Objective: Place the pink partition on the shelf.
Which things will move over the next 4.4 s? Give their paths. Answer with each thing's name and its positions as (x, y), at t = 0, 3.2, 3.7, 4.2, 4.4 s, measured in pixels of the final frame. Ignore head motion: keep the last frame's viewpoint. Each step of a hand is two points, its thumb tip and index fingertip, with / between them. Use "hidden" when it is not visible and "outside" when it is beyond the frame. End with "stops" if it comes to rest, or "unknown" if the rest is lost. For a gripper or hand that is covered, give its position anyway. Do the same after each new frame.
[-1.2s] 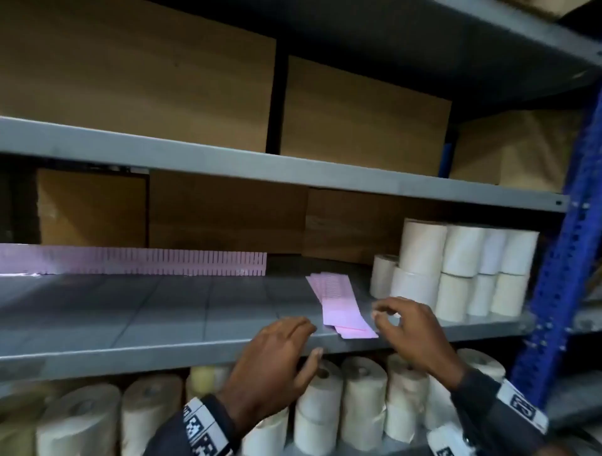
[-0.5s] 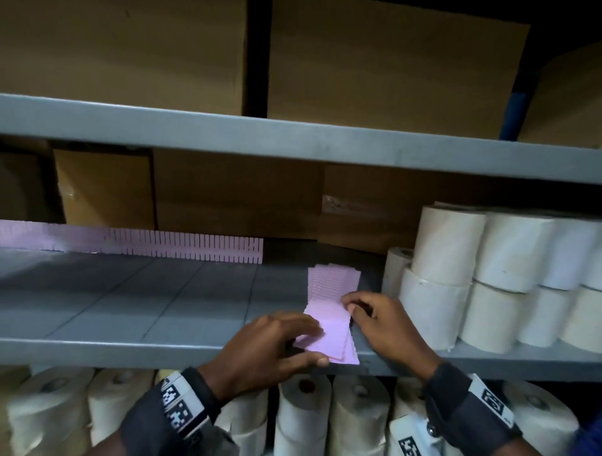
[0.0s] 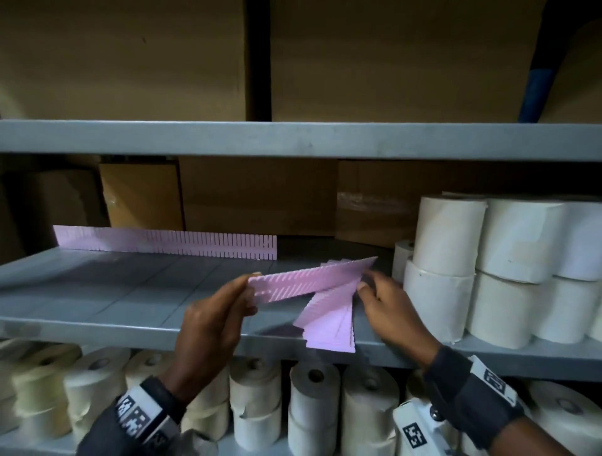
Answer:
pink slotted partition strip: (312, 280) outside outside outside outside
right hand: (360, 280)/(355, 273) (54, 198)/(54, 203) (53, 211)/(53, 216) (56, 223)/(62, 233) (53, 219)/(64, 228)

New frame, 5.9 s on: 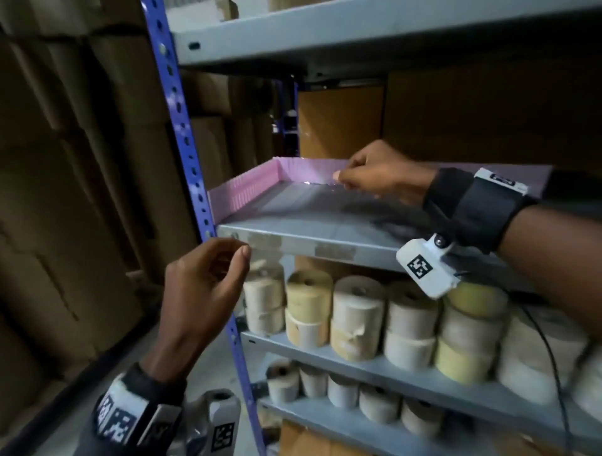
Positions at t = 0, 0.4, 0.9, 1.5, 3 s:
pink slotted partition strip: hidden outside outside outside (471, 186)
left hand: (246, 251)/(249, 253) (439, 338)/(444, 344) outside outside (367, 219)/(349, 176)
right hand: (335, 177)/(342, 186) (593, 226)/(593, 242) outside outside (591, 144)/(582, 133)

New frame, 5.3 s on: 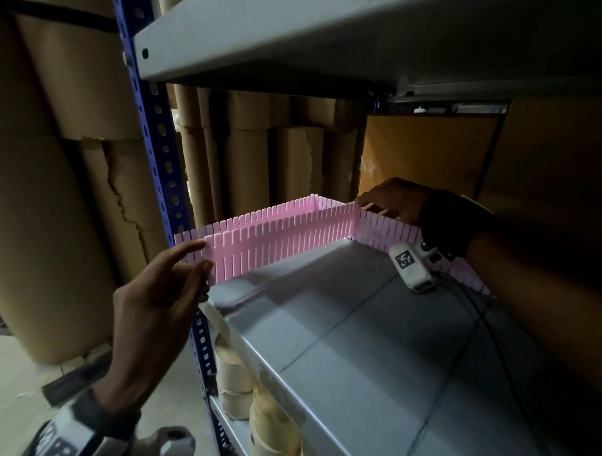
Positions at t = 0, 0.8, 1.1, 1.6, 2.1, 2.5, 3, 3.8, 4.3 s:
pink slotted partition strip: (285, 240) (291, 252) (291, 252) (287, 257) stops
left hand: (212, 279)/(205, 244) (221, 316)/(220, 303) (220, 317)/(222, 306) (212, 318)/(207, 290) outside unknown
right hand: (354, 202)/(359, 209) (349, 204)/(360, 212) (350, 202)/(366, 213) (370, 184)/(386, 192) (559, 406)/(601, 411) unknown

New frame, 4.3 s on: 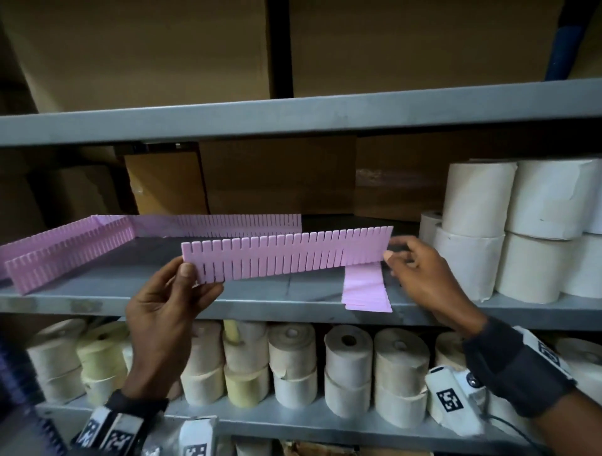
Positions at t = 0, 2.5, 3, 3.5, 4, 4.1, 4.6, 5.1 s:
pink slotted partition strip: (290, 254) (111, 233) (121, 248) (128, 248) (125, 250) (125, 250) (115, 257) (115, 257)
left hand: (184, 271)/(191, 255) (54, 264)/(50, 252) (74, 278)/(69, 266) (85, 292)/(84, 286) (86, 292)/(87, 294) (87, 293)/(88, 296) (80, 304)/(77, 299) (131, 359)/(128, 363)
right hand: (385, 252)/(382, 242) (161, 196)/(167, 201) (160, 213)/(169, 207) (160, 210)/(170, 202) (159, 214)/(165, 204) (161, 215)/(169, 208) (163, 200)/(173, 205) (201, 219)/(209, 223)

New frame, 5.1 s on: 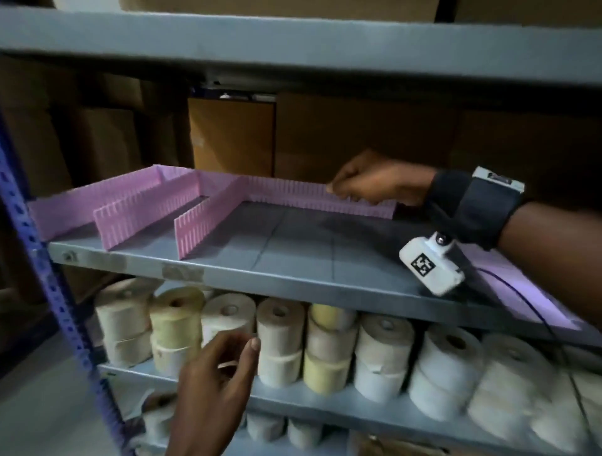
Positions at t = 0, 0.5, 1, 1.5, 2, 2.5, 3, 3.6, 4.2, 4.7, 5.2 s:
pink slotted partition strip: (515, 287) (515, 287) (524, 274) (551, 276) (489, 226) (436, 193) (309, 180) (275, 176) (240, 189) (253, 190) (255, 192)
left hand: (256, 345)/(259, 351) (454, 336)/(447, 342) (544, 318)/(530, 294) (541, 309)/(545, 296) (421, 224)/(416, 209) (320, 206)/(323, 190) (207, 206)/(207, 199) (221, 208)/(207, 187) unknown
right hand: (327, 187)/(330, 192) (541, 255)/(535, 265) (552, 285)/(532, 286) (568, 278)/(550, 275) (561, 274)/(551, 271) (549, 219)/(547, 208) (415, 134)/(398, 164) (332, 130)/(327, 145) (298, 140)/(299, 152) (286, 146)/(289, 156) (288, 151)/(289, 159)

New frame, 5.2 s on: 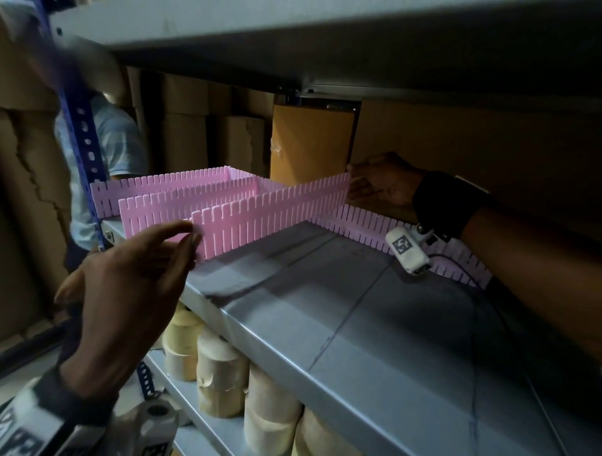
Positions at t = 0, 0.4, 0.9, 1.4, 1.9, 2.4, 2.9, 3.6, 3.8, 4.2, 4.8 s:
pink slotted partition strip: (275, 211) (279, 212) (282, 245) (286, 248) (284, 248) stops
pink slotted partition strip: outside outside outside outside outside outside outside outside outside outside (477, 353)
left hand: (195, 245)/(193, 222) (202, 243)/(200, 219) (218, 285)/(216, 259) (226, 302)/(228, 289) (223, 308)/(222, 310) (215, 311)/(213, 303) (230, 433)/(241, 423) outside outside outside (265, 375)/(288, 352)
right hand: (344, 167)/(347, 177) (346, 171)/(350, 179) (339, 200)/(346, 202) (340, 200)/(348, 203) (342, 202)/(349, 205) (348, 171)/(360, 175) (505, 303)/(525, 330) outside outside outside outside

